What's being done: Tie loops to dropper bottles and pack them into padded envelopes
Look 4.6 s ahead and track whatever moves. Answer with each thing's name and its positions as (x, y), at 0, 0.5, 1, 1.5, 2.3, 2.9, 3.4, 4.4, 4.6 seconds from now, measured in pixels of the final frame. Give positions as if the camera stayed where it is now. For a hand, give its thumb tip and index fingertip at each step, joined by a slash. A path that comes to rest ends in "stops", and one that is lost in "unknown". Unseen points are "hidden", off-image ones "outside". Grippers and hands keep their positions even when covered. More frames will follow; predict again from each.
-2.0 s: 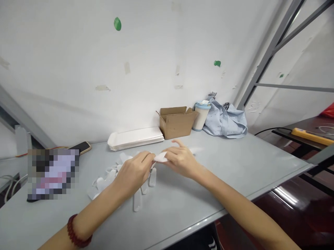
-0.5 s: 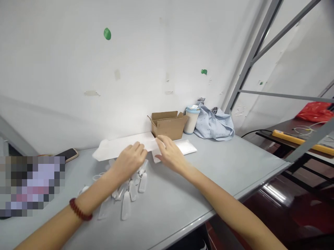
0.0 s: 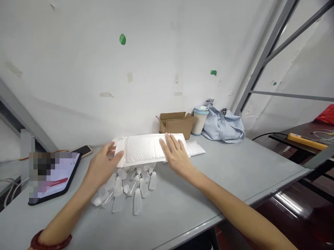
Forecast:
white padded envelope: (150, 149) (169, 167) (166, 166) (177, 153) (179, 157) (176, 161) (174, 166) (179, 151) (175, 158)
translucent dropper bottle: hidden hidden hidden hidden (137, 171) (139, 157) (144, 165) hidden hidden
translucent dropper bottle: hidden hidden hidden hidden hidden hidden hidden (127, 169) (125, 157)
left hand: (123, 152)/(118, 144) (149, 168)/(149, 168) (145, 170)/(139, 178) (137, 163)/(137, 170) (128, 173)/(143, 171) (133, 155)/(133, 154) (143, 163)/(142, 166) (125, 172)/(128, 169) (127, 159)/(125, 157)
right hand: (171, 152)/(161, 140) (154, 186)/(149, 153) (154, 177)/(147, 163) (168, 155)/(161, 144) (166, 160)/(160, 149) (164, 163)/(157, 152) (159, 168)/(154, 159) (166, 153)/(163, 143) (163, 160)/(159, 148)

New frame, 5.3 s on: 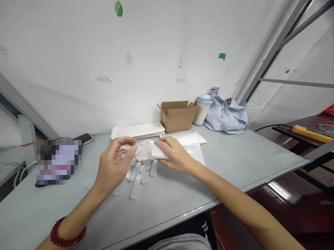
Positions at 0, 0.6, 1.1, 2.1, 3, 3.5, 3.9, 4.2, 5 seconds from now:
white padded envelope: (173, 153) (174, 151) (173, 152) (175, 155) (168, 147) (169, 148) (169, 149) (170, 149) (174, 153)
translucent dropper bottle: (140, 148) (126, 140) (142, 146) hidden hidden hidden hidden hidden hidden
translucent dropper bottle: hidden hidden hidden hidden (127, 155) (128, 146) (131, 149) (141, 147) hidden
left hand: (136, 147)/(137, 143) (128, 142)/(122, 136) (140, 145)/(135, 145) (153, 156)/(157, 156) (121, 157)/(133, 152) (129, 148)/(129, 143) (129, 142)/(126, 135) (139, 147)/(139, 145) (147, 160)/(153, 160)
right hand: (159, 158)/(154, 145) (158, 156)/(155, 143) (159, 154)/(156, 142) (158, 158)/(153, 146) (166, 154)/(157, 137) (166, 154)/(156, 138) (166, 154)/(157, 140) (167, 154)/(158, 142) (166, 157)/(156, 148)

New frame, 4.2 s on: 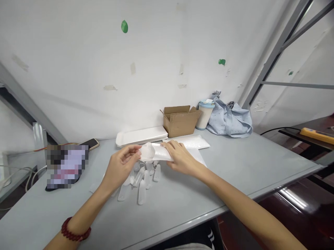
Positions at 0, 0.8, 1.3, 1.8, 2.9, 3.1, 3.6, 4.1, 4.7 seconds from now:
white padded envelope: (173, 154) (177, 158) (177, 158) (177, 161) (174, 162) (171, 165) (167, 165) (176, 156) (177, 162)
left hand: (142, 152)/(142, 150) (150, 165)/(156, 165) (152, 163)/(156, 161) (156, 168)/(161, 178) (150, 159)/(147, 150) (153, 162)/(148, 153) (148, 156)/(146, 161) (146, 164)/(155, 152) (147, 164)/(157, 155)
right hand: (170, 159)/(160, 147) (169, 162)/(158, 153) (169, 162)/(158, 152) (164, 169)/(154, 156) (161, 169)/(154, 154) (162, 174)/(152, 157) (163, 168)/(149, 155) (166, 163)/(155, 151) (166, 165)/(155, 162)

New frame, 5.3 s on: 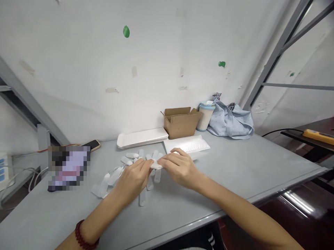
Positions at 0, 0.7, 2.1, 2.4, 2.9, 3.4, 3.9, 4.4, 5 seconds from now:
white padded envelope: (173, 164) (187, 142) (183, 141) stops
white padded envelope: (142, 137) (142, 137) (143, 134) (142, 136) (159, 146) (170, 161) (175, 167) (183, 159) (184, 161)
left hand: (150, 166)/(155, 166) (179, 145)/(171, 152) (139, 136)/(142, 139) (139, 141)/(140, 143) (141, 153)/(142, 151) (147, 164)/(148, 162) (152, 170)/(144, 175) (146, 173)/(147, 175) (157, 180)/(161, 177)
right hand: (167, 160)/(160, 164) (187, 151)/(176, 143) (180, 155)/(172, 148) (178, 147)/(167, 138) (173, 152)/(163, 142) (163, 173)/(156, 149) (158, 184)/(150, 161) (169, 159)/(165, 149) (166, 161)/(164, 152)

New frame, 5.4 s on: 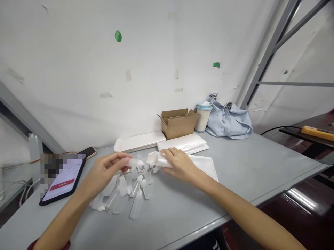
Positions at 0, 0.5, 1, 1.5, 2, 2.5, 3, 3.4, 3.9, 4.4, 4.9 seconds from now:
translucent dropper bottle: (134, 162) (145, 168) hidden hidden hidden hidden hidden hidden hidden hidden hidden
translucent dropper bottle: hidden hidden hidden hidden (120, 175) (147, 170) hidden hidden hidden hidden hidden
left hand: (132, 159)/(133, 160) (141, 164)/(140, 167) (147, 169)/(147, 170) (132, 168)/(135, 166) (120, 172)/(121, 166) (145, 170)/(145, 170) (150, 172)/(154, 172) (152, 177)/(157, 173) (158, 184)/(160, 186) (158, 186)/(164, 180) (161, 183)/(165, 185)
right hand: (165, 167)/(162, 156) (161, 176)/(157, 159) (160, 179)/(156, 161) (161, 175)/(157, 159) (160, 175)/(157, 159) (159, 176)/(156, 159) (160, 178)/(154, 162) (163, 161)/(163, 146) (162, 163)/(162, 149) stops

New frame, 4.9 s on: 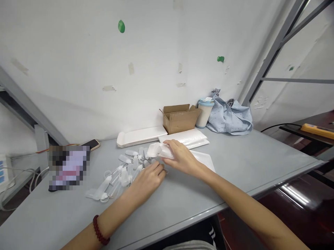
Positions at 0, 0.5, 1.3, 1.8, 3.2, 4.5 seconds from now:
white padded envelope: (182, 157) (181, 158) (180, 166) (178, 167) (174, 163) (185, 138)
translucent dropper bottle: (160, 165) (139, 152) hidden hidden hidden hidden
left hand: (163, 174)/(166, 176) (131, 148)/(132, 149) (154, 171)/(156, 179) (152, 169)/(151, 161) (143, 153)/(143, 162) (169, 136)/(168, 139)
right hand: (164, 157)/(163, 144) (164, 160)/(162, 145) (160, 177)/(153, 161) (158, 179)/(152, 160) (160, 165)/(152, 158) (182, 136)/(180, 130)

